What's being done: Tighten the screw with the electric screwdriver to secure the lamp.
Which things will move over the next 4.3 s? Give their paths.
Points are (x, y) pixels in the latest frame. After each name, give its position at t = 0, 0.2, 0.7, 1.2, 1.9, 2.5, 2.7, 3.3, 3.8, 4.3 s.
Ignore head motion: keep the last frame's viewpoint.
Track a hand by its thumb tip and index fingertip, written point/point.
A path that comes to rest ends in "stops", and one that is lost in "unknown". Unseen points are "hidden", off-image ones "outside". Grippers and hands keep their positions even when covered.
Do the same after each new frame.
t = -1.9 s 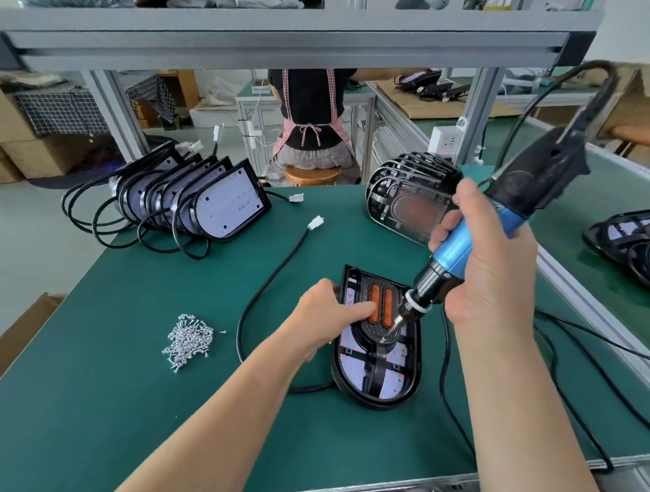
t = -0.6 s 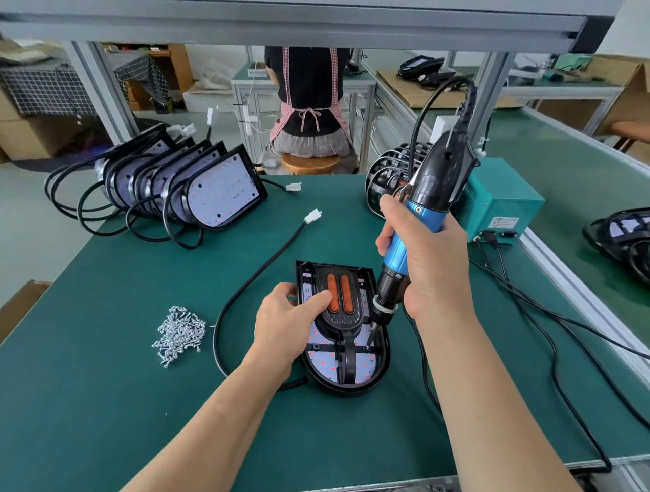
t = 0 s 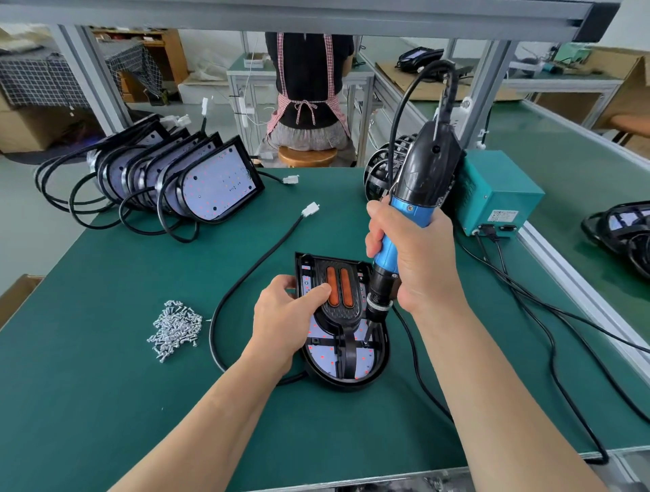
blue and black electric screwdriver: (408, 217) (408, 216) (461, 198) (472, 226) (465, 232) (485, 236) (491, 239) (490, 234) (492, 230) (491, 237)
small silver screw: hidden hidden hidden hidden hidden (305, 313) (317, 313) stops
left hand: (332, 286)/(314, 284) (332, 286)/(314, 284) (329, 286)/(313, 286) (199, 301)/(210, 300) (204, 312)/(213, 313) (305, 320)/(297, 311) (320, 323)/(312, 305) stops
right hand: (367, 209)/(385, 227) (366, 213)/(383, 224) (420, 165)/(435, 181) (444, 179)/(454, 201) (443, 182)/(454, 206) (477, 178)/(465, 204) (489, 174)/(476, 199) (485, 172)/(475, 200) (481, 171)/(474, 197) (478, 179)/(476, 202)

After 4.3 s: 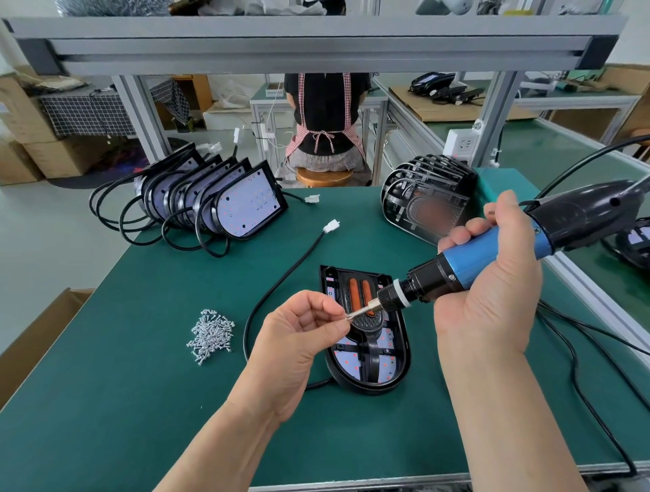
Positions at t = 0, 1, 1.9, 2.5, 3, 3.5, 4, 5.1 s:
blue and black electric screwdriver: (503, 248) (440, 227) (386, 222) (369, 224) (373, 233) (444, 219) (461, 247) (471, 245)
black lamp assembly with orange strips: (366, 329) (366, 328) (361, 330) (360, 331) (361, 329) (352, 334) stops
small silver screw: (347, 318) (349, 336) (339, 343) (334, 346) hidden hidden hidden hidden
left hand: (350, 329)/(341, 311) (345, 284)/(323, 297) (353, 304)/(337, 295) (344, 308)/(335, 302) (351, 306)/(336, 297) (338, 297)/(319, 312) (226, 348)/(234, 341) (286, 308)/(290, 299)
right hand: (488, 197)/(487, 217) (408, 190)/(417, 214) (349, 203)/(363, 215) (329, 222)/(347, 238) (331, 229)/(333, 226) (413, 186)/(424, 204) (444, 204)/(454, 222) (449, 199)/(456, 219)

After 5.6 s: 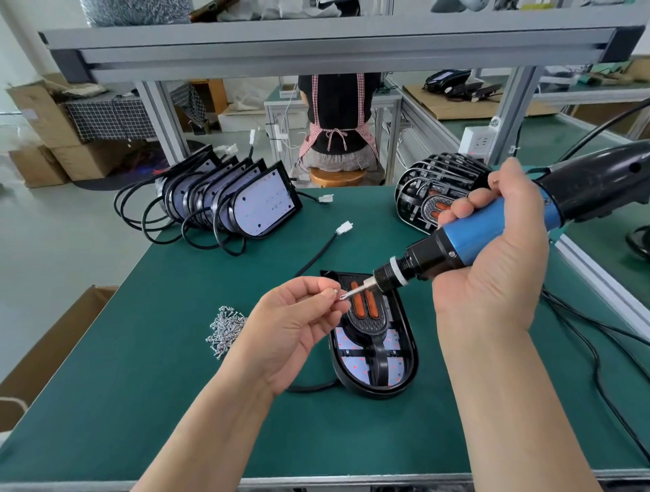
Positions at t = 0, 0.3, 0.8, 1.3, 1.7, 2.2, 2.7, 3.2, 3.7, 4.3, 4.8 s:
blue and black electric screwdriver: (503, 224) (509, 221) (505, 221) (484, 195) (404, 183) (390, 188) (379, 184) (373, 184) (366, 187) (375, 185) (447, 179)
small silver screw: (341, 297) (344, 292) (349, 292) (350, 276) (335, 279) (337, 280) (335, 281) (335, 282) (335, 283) hidden hidden
left hand: (334, 296)/(340, 290) (341, 300)/(345, 293) (346, 298)/(347, 293) (332, 289)/(313, 278) (369, 305)/(332, 278) (369, 305)/(340, 281) (366, 307)/(342, 281) (368, 304)/(336, 278) (366, 308)/(341, 281) (369, 304)/(331, 275) (368, 306)/(349, 283)
right hand: (493, 163)/(486, 183) (504, 157)/(500, 185) (493, 164)/(487, 184) (465, 150)/(471, 169) (379, 154)/(392, 171) (364, 163)/(377, 176) (351, 163)/(362, 173) (345, 168)/(357, 181) (338, 175)/(351, 187) (342, 170)/(357, 186) (419, 136)/(428, 159)

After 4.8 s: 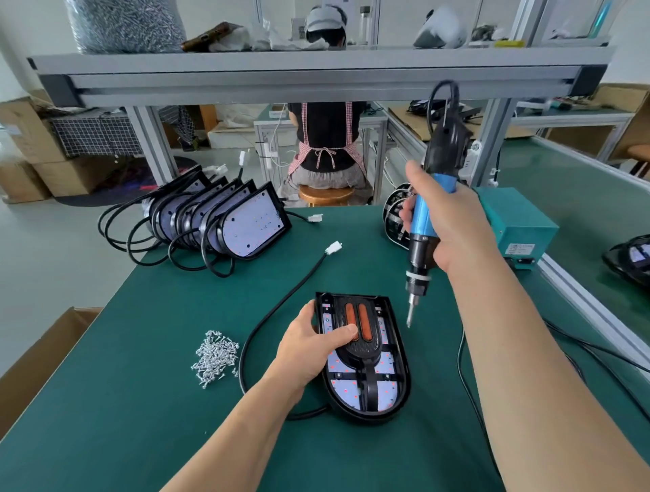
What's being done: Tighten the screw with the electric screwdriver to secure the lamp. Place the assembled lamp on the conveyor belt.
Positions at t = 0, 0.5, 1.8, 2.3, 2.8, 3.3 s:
blue and black electric screwdriver: (432, 205) (418, 286) (397, 283) (432, 258) stops
black lamp assembly with orange strips: (363, 354) (362, 354) (365, 355) (343, 333) (376, 315) (448, 336)
left hand: (358, 329)/(338, 305) (353, 328)/(338, 306) (329, 285)/(328, 318) (306, 293)/(310, 295) (332, 263)/(352, 268) (395, 274)/(418, 264)
right hand: (405, 163)/(413, 185) (401, 273)/(420, 270) (391, 299)/(383, 286) (378, 273)/(383, 261) (398, 264)/(366, 258) (468, 307)/(422, 270)

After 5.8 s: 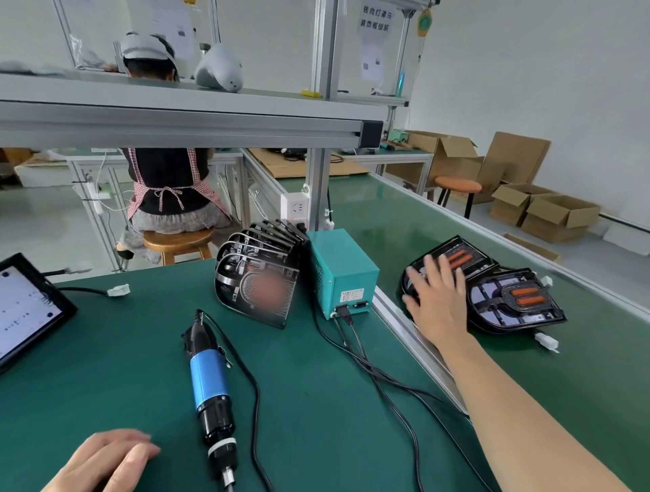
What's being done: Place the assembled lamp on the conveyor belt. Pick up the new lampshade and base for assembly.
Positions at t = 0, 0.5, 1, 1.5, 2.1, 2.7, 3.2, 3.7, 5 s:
black lamp assembly with orange strips: hidden (461, 260) (468, 261) (430, 279) stops
lamp base with white LED board and cable: (22, 309) (22, 309) (22, 309) (22, 309) (22, 309) (14, 323) (45, 347) (111, 393) (156, 485)
black lampshade frame with orange strips: (258, 289) (258, 289) (258, 289) (258, 288) (268, 285) (266, 285) (266, 287) (266, 285) (147, 454)

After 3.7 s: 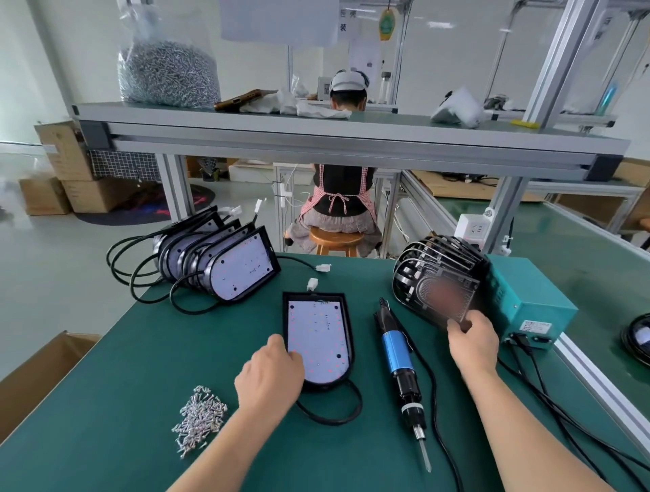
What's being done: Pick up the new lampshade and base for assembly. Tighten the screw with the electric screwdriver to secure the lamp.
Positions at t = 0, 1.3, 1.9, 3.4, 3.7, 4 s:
blue and black electric screwdriver: (398, 359) (398, 359) (398, 359) (397, 357) (411, 354) (435, 337)
lamp base with white LED board and cable: (317, 339) (349, 419) (347, 419) (352, 421) stops
black lampshade frame with orange strips: (438, 294) (357, 392) (353, 400) (352, 408) stops
left hand: (285, 350)/(281, 357) (292, 399)/(309, 387) (299, 407)/(314, 395) (222, 392)/(230, 395) (221, 373)/(225, 380) (269, 365)/(272, 364)
right hand: (453, 320)/(456, 321) (395, 334)/(385, 334) (372, 359)/(359, 348) (394, 352)/(414, 357) (418, 345)/(419, 366) (435, 322)/(421, 332)

